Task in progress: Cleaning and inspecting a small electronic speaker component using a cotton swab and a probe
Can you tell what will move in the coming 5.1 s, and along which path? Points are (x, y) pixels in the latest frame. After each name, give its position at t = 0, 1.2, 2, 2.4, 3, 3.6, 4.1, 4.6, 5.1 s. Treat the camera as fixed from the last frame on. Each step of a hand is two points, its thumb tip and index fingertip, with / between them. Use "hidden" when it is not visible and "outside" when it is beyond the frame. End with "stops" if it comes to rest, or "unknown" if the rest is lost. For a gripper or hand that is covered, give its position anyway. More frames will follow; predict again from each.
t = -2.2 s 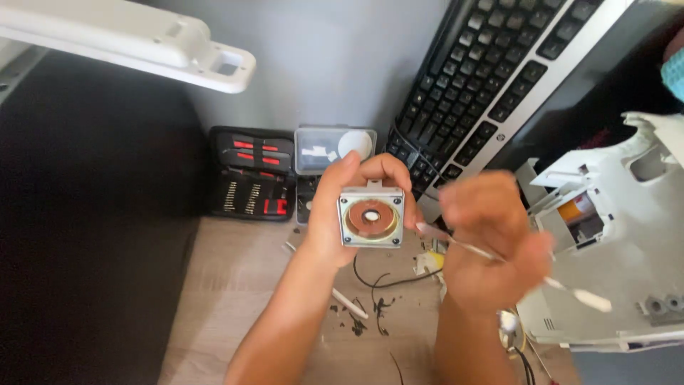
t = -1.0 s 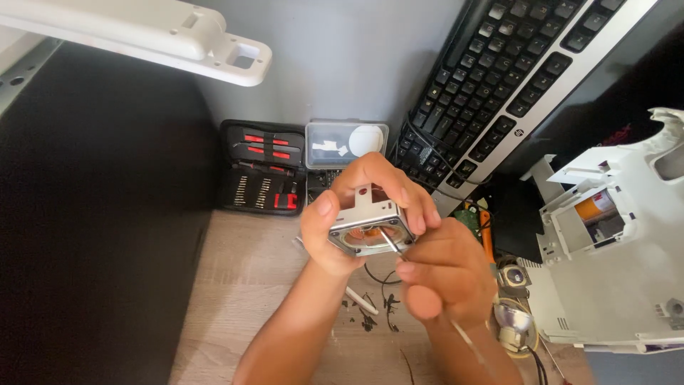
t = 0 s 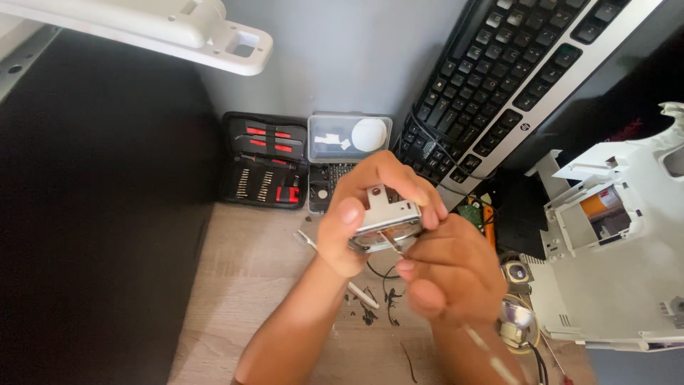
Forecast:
small square metal speaker with copper-brown center: (385, 225) (393, 211) (404, 230) (402, 223) (403, 215) (411, 225) (413, 226) (414, 228) (401, 238)
double-ended metal spatula probe: (447, 308) (474, 304) (513, 304) (468, 298) (510, 237) (517, 234) (518, 233) (518, 232) (529, 303)
left hand: (355, 204)/(414, 203) (361, 159)/(420, 175) (393, 182)/(440, 203) (387, 180)/(431, 193) (395, 175)/(428, 197) (406, 191)/(440, 206) (411, 192)/(443, 210) (413, 194)/(444, 213) (396, 191)/(436, 219)
right hand: (422, 295)/(403, 270) (456, 316)/(435, 272) (495, 282)/(454, 265) (459, 287)/(437, 265) (488, 192)/(447, 227) (484, 190)/(454, 234) (482, 192)/(456, 236) (473, 195)/(445, 239) (501, 262)/(454, 266)

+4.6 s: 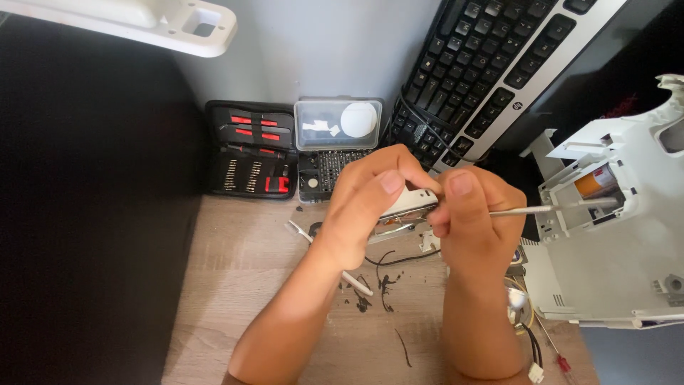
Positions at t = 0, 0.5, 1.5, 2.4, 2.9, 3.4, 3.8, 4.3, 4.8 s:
small square metal speaker with copper-brown center: (403, 211) (388, 221) (392, 190) (388, 203) (390, 207) (378, 205) (360, 148) (415, 191) (425, 204)
double-ended metal spatula probe: (510, 212) (520, 284) (494, 214) (494, 200) (501, 209) (482, 197) (482, 210) (536, 249) (538, 274)
left hand: (400, 176)/(434, 194) (381, 172)/(425, 201) (378, 154)/(416, 164) (393, 144)/(418, 170) (400, 146)/(430, 173) (366, 137)/(413, 162) (310, 98)/(373, 114) (418, 147)/(445, 167) (434, 157)/(458, 184)
right hand: (463, 174)/(436, 221) (491, 242)/(445, 249) (459, 164)/(422, 205) (445, 159)/(425, 209) (443, 168)/(430, 215) (507, 172)/(449, 204) (579, 153)/(555, 138) outside/(583, 297) outside/(581, 326)

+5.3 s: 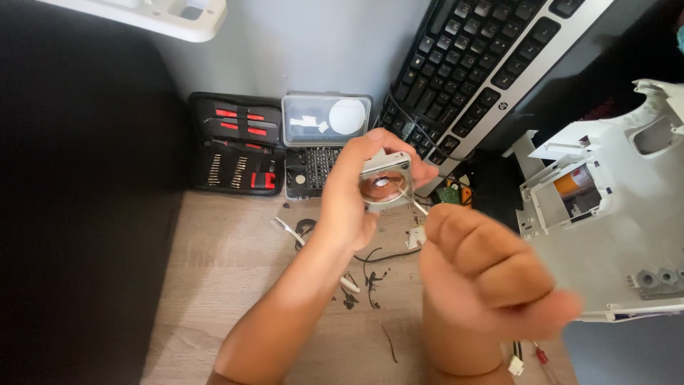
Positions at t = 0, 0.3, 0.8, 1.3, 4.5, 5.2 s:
small square metal speaker with copper-brown center: (384, 182) (385, 190) (394, 195) (412, 212) (413, 216) (405, 200)
double-ended metal spatula probe: (470, 248) (487, 220) (495, 211) (523, 273) (509, 313) (535, 287)
left hand: (384, 140)/(414, 162) (388, 159)/(406, 173) (395, 159)/(417, 173) (414, 177)/(441, 190) (402, 156)/(441, 203) (387, 146)/(434, 177)
right hand: (574, 309)/(487, 292) (618, 238)/(533, 253) (608, 204)/(534, 233) (677, 332)/(565, 323) (534, 372)/outside outside/(571, 336)

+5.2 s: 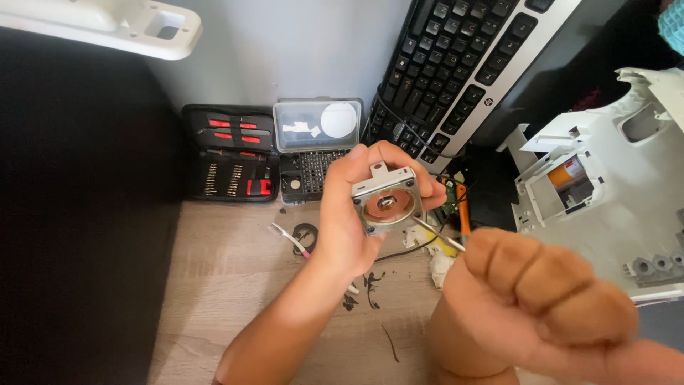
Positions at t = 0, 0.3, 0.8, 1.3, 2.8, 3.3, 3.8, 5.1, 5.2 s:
small square metal speaker with copper-brown center: (387, 200) (401, 207) (411, 223) (408, 224) (339, 216) (348, 206) (340, 189) (307, 208) (313, 211)
double-ended metal spatula probe: (513, 278) (508, 278) (530, 257) (531, 266) (440, 236) (405, 253) (398, 252) (418, 243) (416, 246)
left hand: (366, 148)/(414, 176) (388, 162)/(430, 186) (408, 188)/(444, 207) (406, 187)/(440, 212) (290, 148)/(375, 193) (319, 176)/(373, 181) (337, 190)/(367, 187) (236, 145)/(348, 194) (245, 148)/(353, 198)
right hand: (670, 361)/(549, 324) (653, 363)/(534, 320) (666, 279)/(563, 291) (666, 262)/(558, 288) (428, 217)/(424, 206) (369, 198)/(363, 196) (376, 201)/(370, 204) (374, 234)/(382, 235) (367, 236)/(373, 235)

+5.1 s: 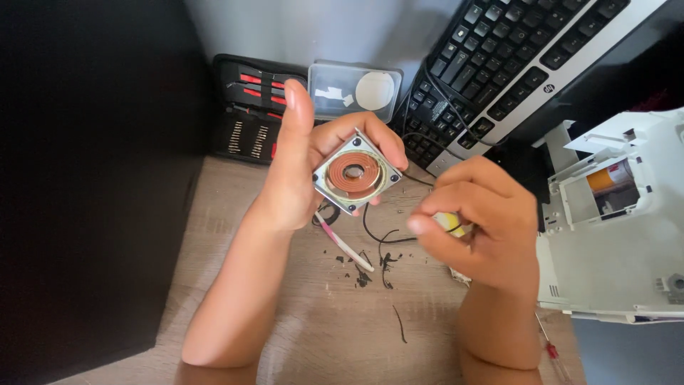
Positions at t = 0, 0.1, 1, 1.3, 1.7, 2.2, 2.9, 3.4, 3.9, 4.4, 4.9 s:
small square metal speaker with copper-brown center: (355, 172) (361, 177) (391, 177) (389, 180) (389, 178) (393, 172) (393, 172) (394, 175) (388, 173) (392, 175) (383, 169)
double-ended metal spatula probe: (460, 227) (457, 230) (443, 226) (439, 223) (447, 211) (457, 217) (517, 239) (486, 242) (480, 228) (455, 198) (484, 227)
left hand: (292, 90)/(397, 164) (301, 94)/(402, 170) (370, 123)/(425, 160) (383, 128)/(427, 165) (378, 109)/(422, 166) (372, 103)/(424, 153) (371, 117)/(426, 146) (374, 119)/(428, 149) (360, 116)/(418, 149) (362, 114)/(422, 153) (350, 107)/(416, 143)
right hand: (412, 212)/(421, 214) (403, 213)/(412, 213) (393, 184)/(403, 180) (389, 183)/(401, 180) (397, 178)/(396, 185) (422, 183)/(418, 177) (650, 302)/(524, 246) (576, 295)/(484, 245) (558, 257)/(471, 227) (538, 200)/(448, 200) (558, 246)/(475, 222)

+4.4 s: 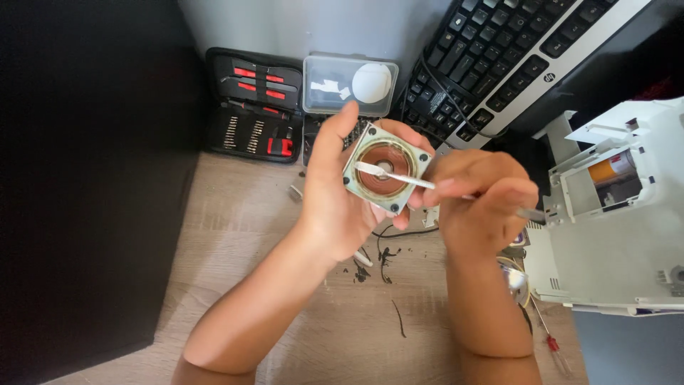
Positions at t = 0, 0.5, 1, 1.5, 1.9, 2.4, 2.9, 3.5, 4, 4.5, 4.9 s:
small square metal speaker with copper-brown center: (386, 168) (377, 162) (376, 161) (368, 158) (365, 158) (366, 159) (383, 166) (390, 165) (391, 182) (383, 170) (385, 177)
double-ended metal spatula probe: (451, 190) (481, 220) (465, 230) (455, 215) (451, 210) (451, 210) (491, 210) (496, 193) (471, 189) (472, 194) (434, 239)
left hand: (355, 105)/(417, 145) (341, 98)/(410, 135) (342, 103)/(409, 135) (332, 101)/(399, 130) (329, 101)/(392, 129) (330, 103)/(392, 130) (343, 108)/(415, 137) (404, 146)/(407, 124) (382, 146)/(414, 153) (382, 154)/(416, 158) (415, 168)/(384, 160)
right hand: (536, 191)/(445, 193) (557, 239)/(472, 215) (519, 269)/(451, 226) (511, 232)/(441, 210) (506, 219)/(435, 205) (504, 218)/(432, 205) (596, 228)/(484, 211) (452, 160)/(441, 137) (415, 167)/(411, 143) (408, 162)/(423, 128) (405, 172)/(405, 182)

